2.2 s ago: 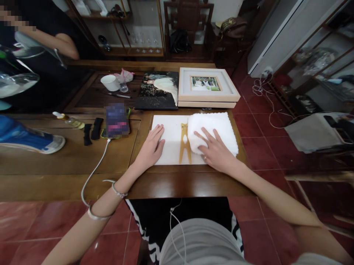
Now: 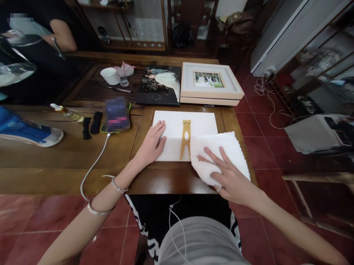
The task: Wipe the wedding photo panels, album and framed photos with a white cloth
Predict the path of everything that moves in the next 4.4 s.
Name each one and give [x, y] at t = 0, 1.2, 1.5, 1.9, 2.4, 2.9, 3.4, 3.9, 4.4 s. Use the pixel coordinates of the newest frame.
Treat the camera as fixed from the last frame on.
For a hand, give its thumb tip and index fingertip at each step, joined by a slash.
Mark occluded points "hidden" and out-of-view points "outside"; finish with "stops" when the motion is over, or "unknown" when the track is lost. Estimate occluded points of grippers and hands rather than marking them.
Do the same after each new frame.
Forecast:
white cloth: [219, 158] [214, 134] [207, 119] [198, 156] [195, 124] [194, 137] [180, 133] [196, 129] [169, 113]
left hand: [166, 137]/[169, 124] [166, 137]/[169, 124] [165, 136]/[169, 125] [164, 136]/[168, 125] [165, 136]/[169, 125] [164, 136]/[169, 124] [156, 131]/[163, 117] [166, 136]/[170, 128] [165, 136]/[172, 127]
right hand: [218, 182]/[212, 186] [211, 150]/[207, 154] [194, 125]/[191, 127] [191, 183]/[188, 183] [183, 140]/[176, 137] [186, 154]/[180, 153] [170, 159]/[164, 157] [187, 142]/[182, 142] [153, 117]/[158, 120]

